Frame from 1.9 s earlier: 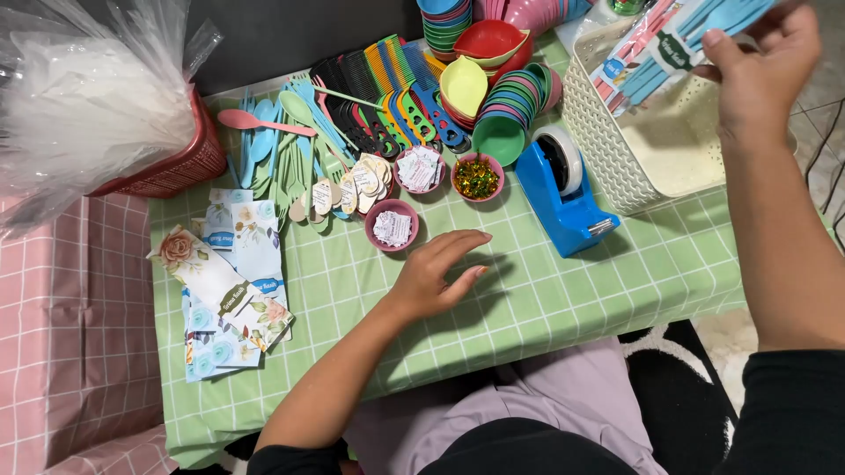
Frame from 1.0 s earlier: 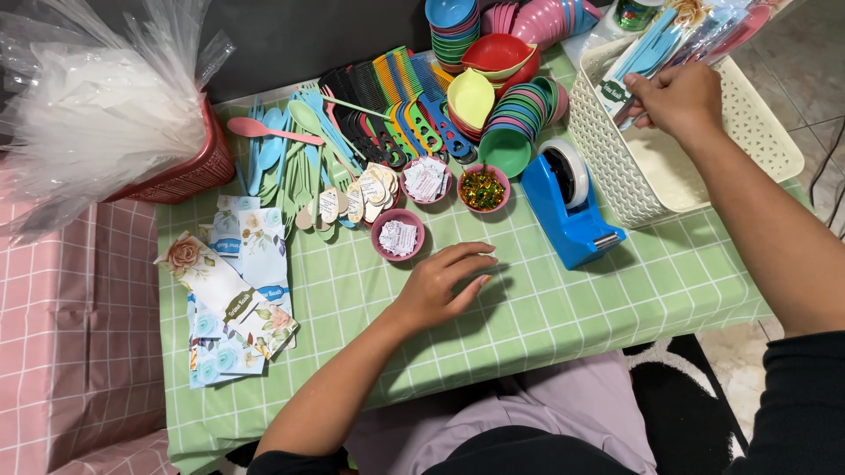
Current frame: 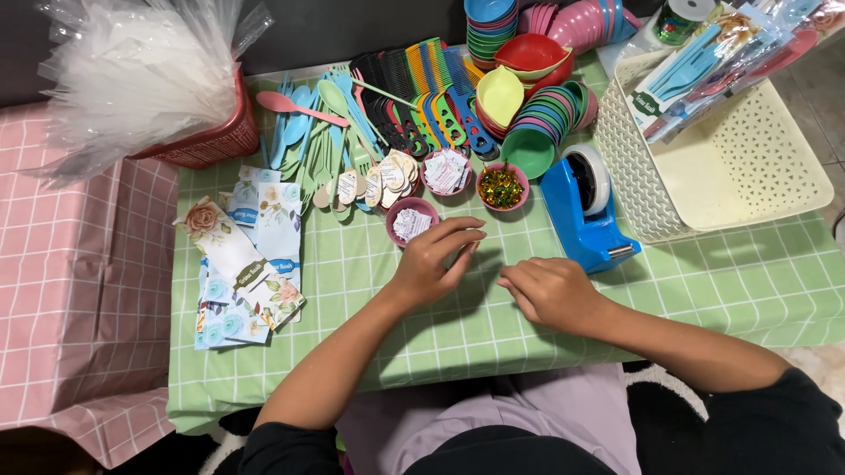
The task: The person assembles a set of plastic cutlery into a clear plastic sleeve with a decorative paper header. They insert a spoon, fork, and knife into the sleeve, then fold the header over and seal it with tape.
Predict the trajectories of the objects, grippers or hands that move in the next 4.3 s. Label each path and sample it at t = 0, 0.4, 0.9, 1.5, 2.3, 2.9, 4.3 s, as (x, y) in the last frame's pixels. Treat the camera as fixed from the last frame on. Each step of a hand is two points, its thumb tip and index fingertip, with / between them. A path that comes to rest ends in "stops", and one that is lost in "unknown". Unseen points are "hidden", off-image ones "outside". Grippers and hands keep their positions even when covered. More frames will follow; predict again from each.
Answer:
clear plastic sleeve: hidden hidden hidden hidden (63, 105) (318, 215) (498, 311)
left hand: (477, 244)/(487, 238) (465, 232)/(473, 229) (450, 235)/(460, 231) (179, 173)/(140, 168) (40, 89)/(46, 96) (320, 164)/(310, 159) (474, 240)/(471, 212)
right hand: (506, 277)/(506, 275) (483, 277)/(491, 278) (484, 271)/(491, 275) (485, 275)/(487, 277) (486, 278)/(491, 279) (500, 254)/(481, 259) (489, 264)/(481, 267)

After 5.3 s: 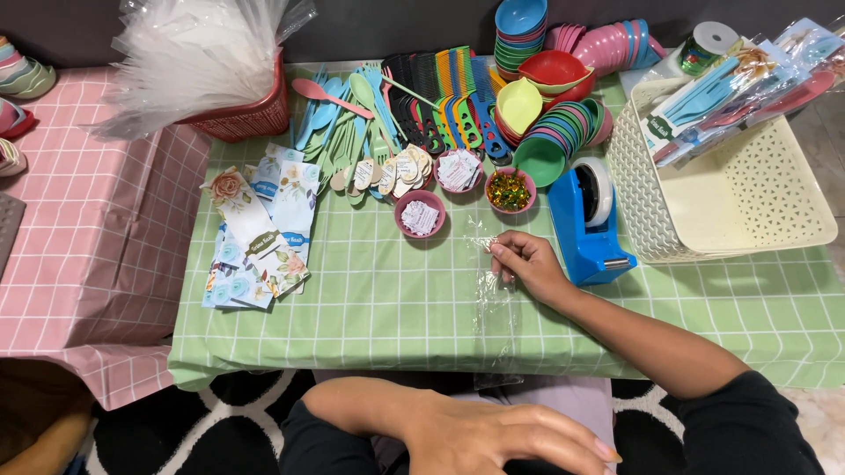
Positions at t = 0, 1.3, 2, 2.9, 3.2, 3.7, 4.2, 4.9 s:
rose-printed paper card: (255, 231) (255, 231) (255, 231) (255, 231) (255, 231) (253, 229) (245, 205) (471, 284)
blue plastic spoon: hidden hidden hidden (347, 126) (359, 149) stops
left hand: outside/(590, 467) (315, 138)/(321, 130) (311, 132)/(322, 116) (329, 124)/(335, 122) (360, 169)/(366, 164) (259, 208)/(207, 172) (239, 187)/(186, 148) (482, 250)/(477, 238)
right hand: (493, 249)/(489, 254) (489, 249)/(482, 252) (488, 251)/(481, 254) (486, 250)/(480, 254) (486, 253)/(479, 255) (485, 253)/(482, 222) (489, 250)/(489, 217) (483, 278)/(492, 281)

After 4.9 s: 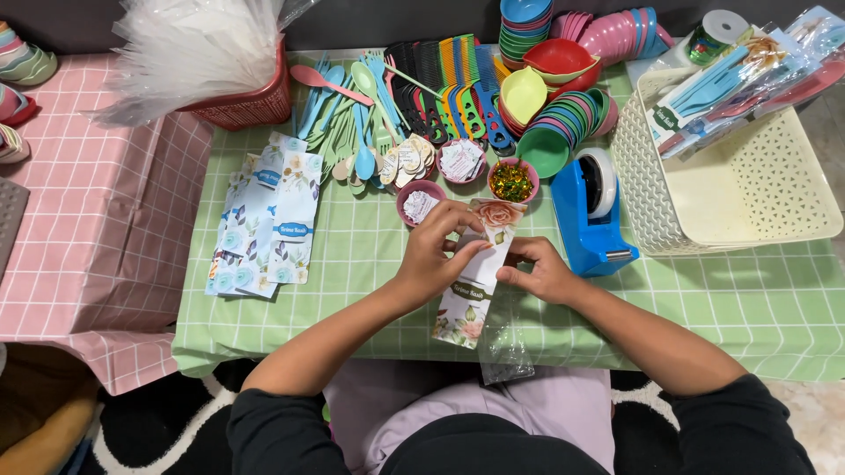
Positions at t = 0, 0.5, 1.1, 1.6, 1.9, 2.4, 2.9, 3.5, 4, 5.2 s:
clear plastic sleeve: (499, 314) (491, 295) (450, 304) (449, 233) (415, 248) (398, 241) (402, 234) stops
rose-printed paper card: (477, 273) (514, 250) (510, 245) (551, 206) (566, 145) (498, 31) (470, 75) (456, 45) (452, 42) (430, 64)
left hand: (487, 240)/(482, 228) (458, 223)/(455, 227) (486, 261)/(482, 243) (457, 186)/(458, 174) (432, 182)/(407, 152) (418, 178)/(389, 145) (415, 173)/(389, 143) (410, 170)/(390, 150) (409, 168)/(383, 141) (412, 173)/(387, 143)
right hand: (487, 269)/(496, 271) (522, 235)/(516, 238) (518, 233)/(509, 233) (565, 207)/(559, 206) (573, 148)/(586, 127) (512, 50)/(521, 76) (447, 68)/(450, 54) (430, 78)/(442, 114) (429, 77)/(437, 115) (420, 99)/(444, 132)

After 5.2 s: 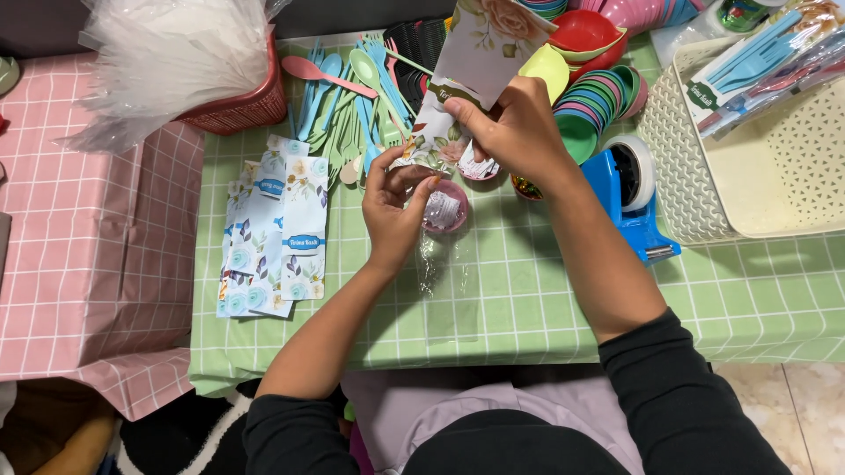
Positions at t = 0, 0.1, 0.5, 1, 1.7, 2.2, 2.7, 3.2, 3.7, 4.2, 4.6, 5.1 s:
rose-printed paper card: (470, 73) (469, 74) (471, 78) (457, 94) (443, 126) (448, 121) (443, 134) (440, 142) (465, 161) (473, 176) (463, 157) (458, 168)
left hand: (436, 181)/(407, 151) (435, 183)/(402, 151) (432, 178)/(404, 149) (435, 180)/(408, 148) (438, 182)/(414, 150) (435, 180)/(417, 152) (424, 173)/(413, 169) (433, 178)/(420, 174) (451, 191)/(427, 156) (452, 197)/(459, 168) (449, 191)/(435, 153) (439, 182)/(414, 146)
right hand: (446, 103)/(473, 138) (440, 106)/(461, 136) (448, 106)/(470, 134) (441, 122)/(460, 133) (434, 139)/(434, 130) (440, 132)/(445, 124) (435, 143)/(439, 137) (436, 117)/(479, 130) (463, 73)/(465, 76) (470, 101)/(459, 70) (471, 102)/(465, 76) (464, 104)/(457, 84)

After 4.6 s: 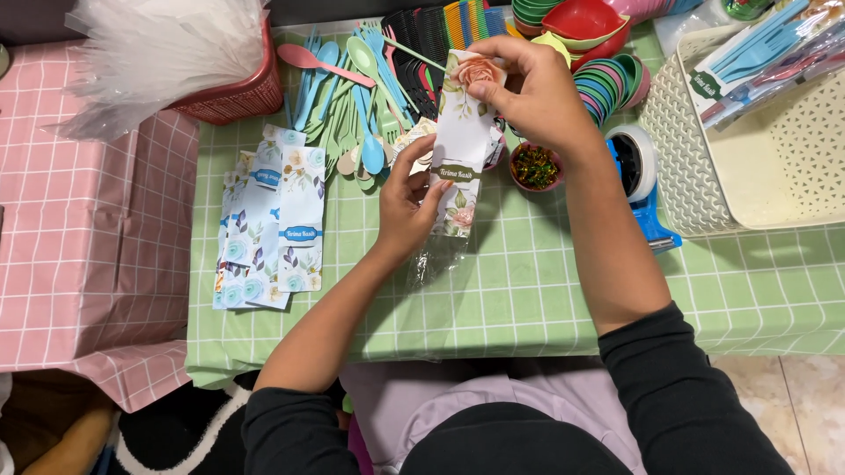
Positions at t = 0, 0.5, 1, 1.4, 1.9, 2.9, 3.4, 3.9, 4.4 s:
clear plastic sleeve: (445, 256) (440, 260) (446, 261) (446, 252) (457, 249) (463, 245) (458, 253) (363, 217) (353, 217)
rose-printed paper card: (462, 145) (457, 157) (453, 153) (435, 143) (433, 134) (435, 144) (440, 165) (327, 125) (316, 136)
left hand: (448, 181)/(434, 141) (438, 172)/(413, 134) (438, 171)/(429, 152) (424, 161)/(415, 155) (398, 173)/(400, 162) (404, 150)/(412, 143) (426, 162)/(411, 134) (307, 117)/(282, 94) (296, 128)/(282, 103)
right hand: (471, 88)/(465, 62) (463, 91)/(456, 70) (454, 87)/(447, 55) (439, 146)/(439, 63) (438, 146)/(434, 99) (441, 126)/(456, 138) (442, 109)/(458, 108) (452, 90)/(449, 76) (407, 132)/(397, 128)

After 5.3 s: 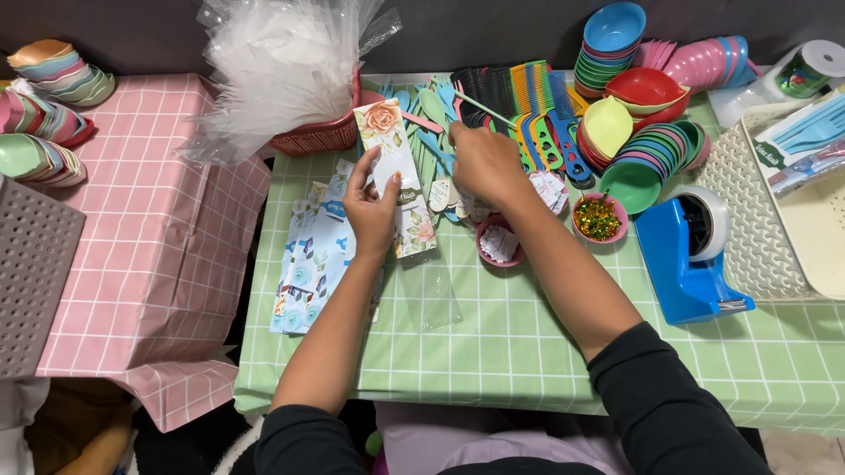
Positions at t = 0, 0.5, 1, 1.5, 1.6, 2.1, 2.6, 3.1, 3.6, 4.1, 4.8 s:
clear plastic sleeve: (422, 256) (431, 267) (448, 282) (443, 270) (455, 270) (453, 264) (456, 258) (435, 242) (426, 237) stops
rose-printed paper card: (396, 178) (418, 187) (454, 206) (446, 189) (455, 187) (451, 184) (444, 180) (412, 162) (398, 163) stops
blue plastic spoon: (440, 152) (498, 100) (500, 118) (474, 144) (481, 140) (463, 157) (456, 171) (424, 164) (410, 163) stops
left hand: (393, 178)/(372, 149) (427, 194)/(399, 156) (464, 230)/(442, 175) (461, 226)/(441, 173) (464, 235)/(445, 171) (454, 228)/(442, 168) (452, 218)/(432, 164) (427, 197)/(372, 149) (411, 197)/(367, 151) stops
right hand: (459, 164)/(454, 145) (544, 53)/(522, 50) (522, 57)/(518, 54) (490, 87)/(470, 80) (498, 83)/(476, 74) (464, 100)/(457, 100) (469, 126)/(448, 123) (458, 104)/(452, 97) (453, 147)/(442, 132) (473, 138)/(455, 124) (473, 147)/(464, 128)

